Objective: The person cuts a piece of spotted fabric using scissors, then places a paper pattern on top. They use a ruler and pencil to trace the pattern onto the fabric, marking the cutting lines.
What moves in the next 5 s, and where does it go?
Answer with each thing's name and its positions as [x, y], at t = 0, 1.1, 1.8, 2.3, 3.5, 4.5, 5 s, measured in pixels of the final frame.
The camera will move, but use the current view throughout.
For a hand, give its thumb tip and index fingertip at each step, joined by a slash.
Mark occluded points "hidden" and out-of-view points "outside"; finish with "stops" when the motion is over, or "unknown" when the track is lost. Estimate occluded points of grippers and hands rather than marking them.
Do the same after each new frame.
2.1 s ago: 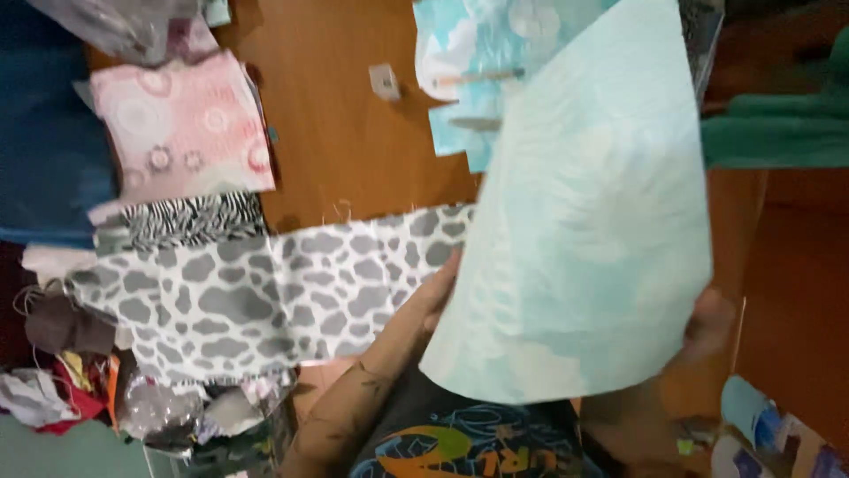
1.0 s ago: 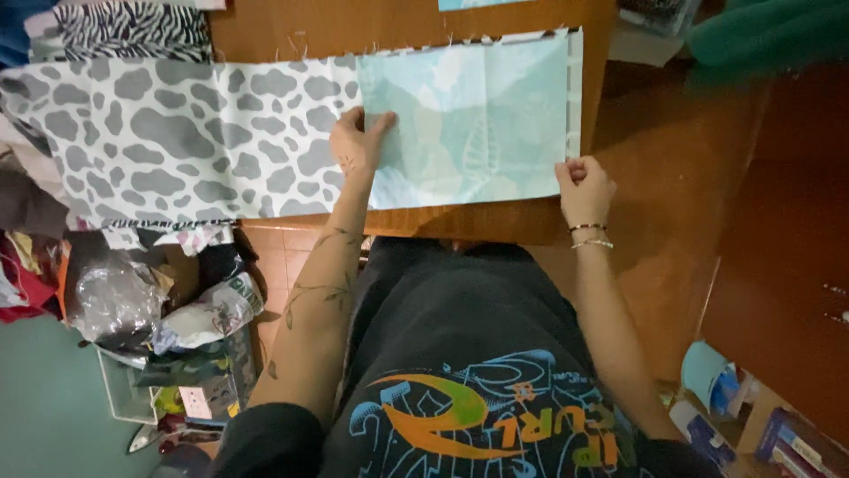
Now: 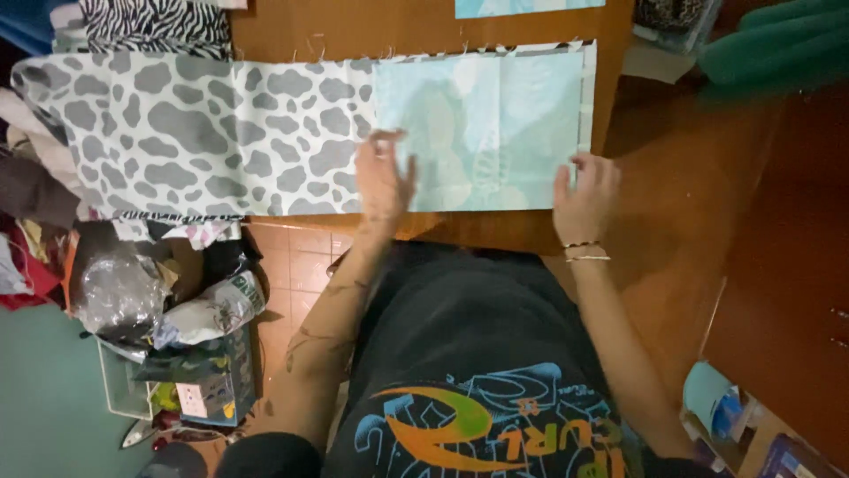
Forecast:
left hand: [413, 155]/[400, 127] [454, 189]/[439, 135] [367, 87]/[366, 60] [371, 93]/[359, 54] [531, 210]/[547, 163] [418, 202]/[429, 170] [399, 192]/[382, 187]
right hand: [561, 167]/[571, 159] [501, 145]/[517, 106] [583, 62]/[582, 53] [584, 61]/[592, 45] [557, 197]/[577, 179] [501, 168]/[524, 122] [482, 177]/[518, 119]

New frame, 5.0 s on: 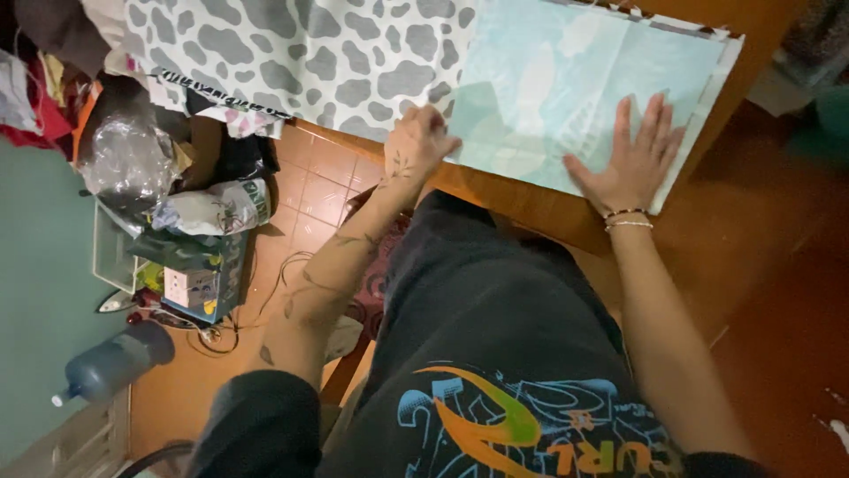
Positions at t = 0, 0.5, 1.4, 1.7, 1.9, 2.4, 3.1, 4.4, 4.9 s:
grey and white spotted fabric: [318, 60] [318, 60] [318, 60] [318, 60] [318, 60] [318, 60] [318, 60] [318, 60] [306, 27]
left hand: [459, 142]/[442, 130] [457, 146]/[445, 150] [469, 148]/[448, 112] [615, 147]/[630, 122] [602, 141]/[623, 99] [527, 136]/[524, 81] [519, 147]/[518, 84] [626, 141]/[650, 83] [625, 138]/[646, 82]
right hand: [559, 152]/[625, 98] [553, 162]/[624, 95] [549, 169]/[615, 97] [576, 155]/[623, 106] [561, 173]/[619, 106] [569, 155]/[622, 101] [573, 109]/[612, 60] [687, 80]/[730, 68] [709, 74]/[718, 52]

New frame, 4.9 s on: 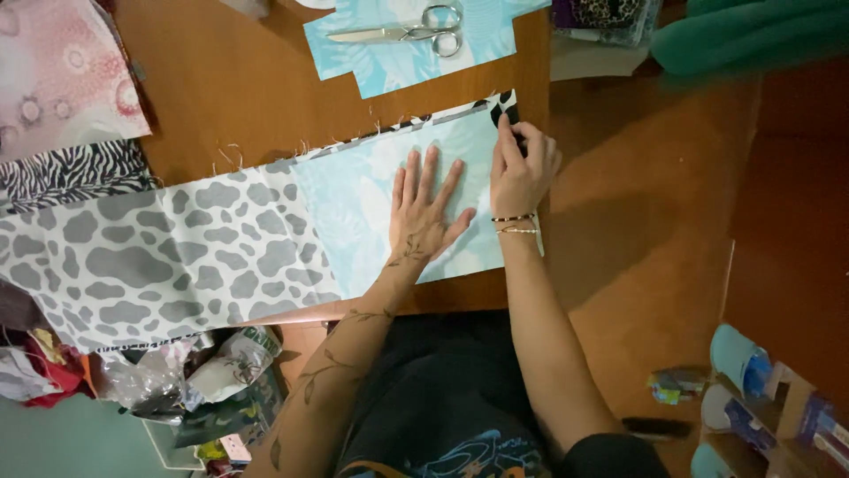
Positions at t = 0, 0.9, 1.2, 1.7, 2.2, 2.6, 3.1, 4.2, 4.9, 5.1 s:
left hand: [475, 211]/[462, 161] [440, 204]/[424, 159] [363, 200]/[321, 170] [488, 168]/[488, 139] [486, 182]/[488, 171] [491, 180]/[488, 165] [488, 167]/[495, 135] [486, 164]/[486, 158] [490, 167]/[495, 137] [490, 169]/[495, 137]
right hand: [506, 133]/[500, 117] [456, 165]/[466, 124] [450, 168]/[460, 124] [480, 138]/[472, 122] [425, 22]/[417, 9] [500, 8]/outside [508, 116]/[512, 118] [505, 120]/[506, 122] stops

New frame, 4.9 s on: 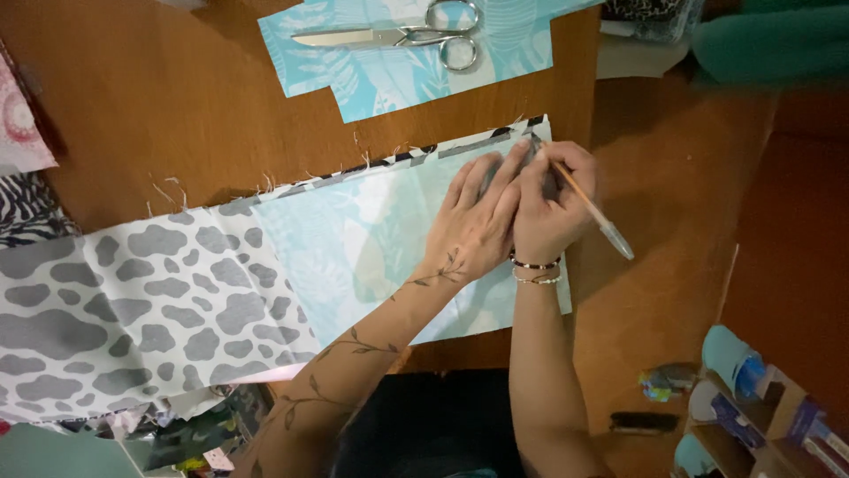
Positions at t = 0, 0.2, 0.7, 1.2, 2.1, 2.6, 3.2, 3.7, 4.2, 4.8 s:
orange pen: [584, 199] [587, 201] [606, 201] [531, 187] [518, 186] [518, 190] [521, 227] [665, 286] [648, 340] [619, 343]
left hand: [517, 208]/[525, 170] [516, 210]/[524, 170] [522, 207]/[526, 169] [501, 244]/[499, 193] [401, 264]/[352, 208] [376, 270]/[321, 221] [472, 264]/[469, 237] [530, 238]/[540, 221] [547, 300]/[544, 293] [553, 306]/[550, 294]
right hand: [544, 154]/[546, 155] [542, 157]/[545, 158] [555, 158]/[561, 160] [535, 149]/[526, 136] [521, 156]/[510, 143] [522, 156]/[511, 144] [543, 156]/[542, 140] [685, 258]/[664, 245] [587, 318]/[595, 321] [565, 317]/[571, 320]

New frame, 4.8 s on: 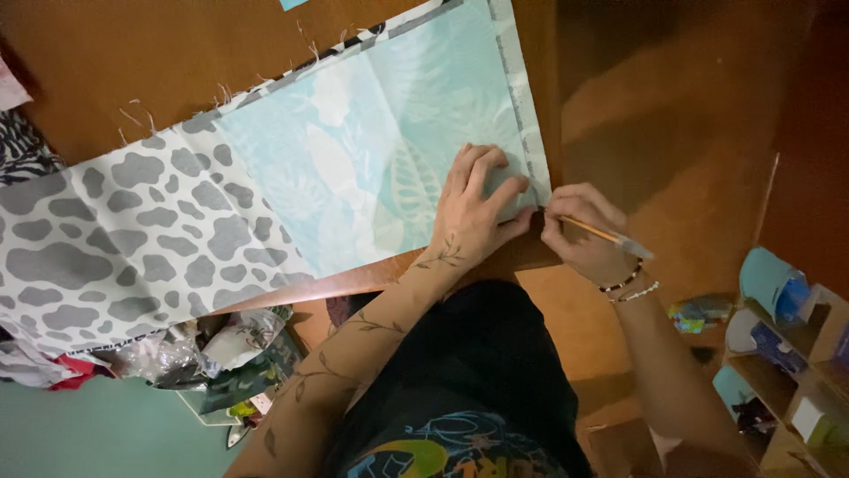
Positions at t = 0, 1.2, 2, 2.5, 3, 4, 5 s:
orange pen: [600, 232] [500, 149] [467, 93] [455, 103] [319, 137] outside outside
left hand: [529, 202]/[521, 186] [470, 185]/[475, 159] [400, 143]/[353, 85] [337, 156]/[270, 112] [349, 156]/[282, 110] [300, 160]/[231, 121] [109, 127]/[73, 97]
right hand: [543, 214]/[548, 215] [495, 97]/[467, 94] [477, 52]/[449, 38] [461, 58]/[442, 36] [292, 105]/[289, 103] outside unknown

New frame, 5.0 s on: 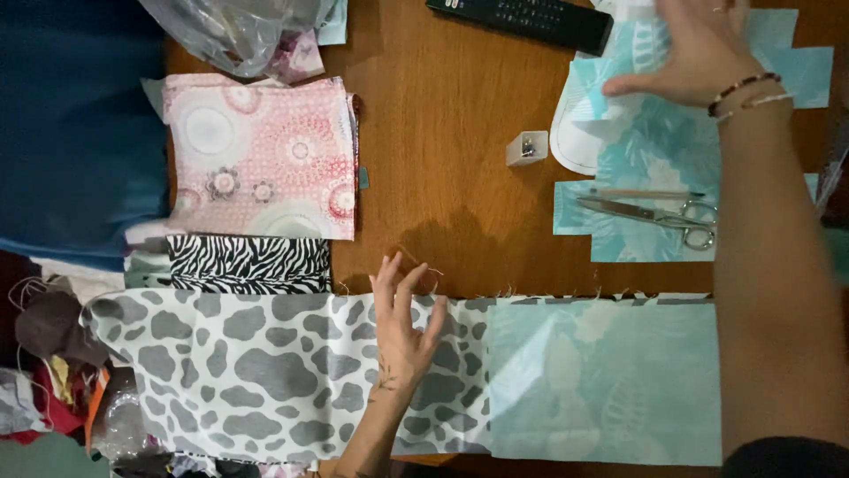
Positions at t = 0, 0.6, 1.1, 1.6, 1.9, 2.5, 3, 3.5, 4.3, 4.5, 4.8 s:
blue plastic ruler: [363, 179] [363, 179] [363, 179] [363, 179] [363, 179] [363, 179] [375, 187] [385, 193] [598, 325] [609, 323] [616, 318]
turquoise notched fabric piece: hidden [716, 120] [701, 105] [701, 113] [649, 102] [649, 102] [649, 102] [649, 102] hidden hidden hidden
pink patterned fabric: [261, 157] [261, 157] [261, 157] [261, 157] [261, 157] [261, 157] [277, 147] [281, 145] hidden hidden hidden
left hand: [442, 297]/[428, 269] [456, 281]/[448, 255] [422, 267]/[417, 249] [420, 263]/[412, 242] [395, 242]/[349, 209] [393, 223]/[346, 192] [364, 212]/[336, 184] [339, 206]/[309, 180] [637, 380]/[630, 362] [623, 351]/[610, 333] [616, 337]/[606, 315]

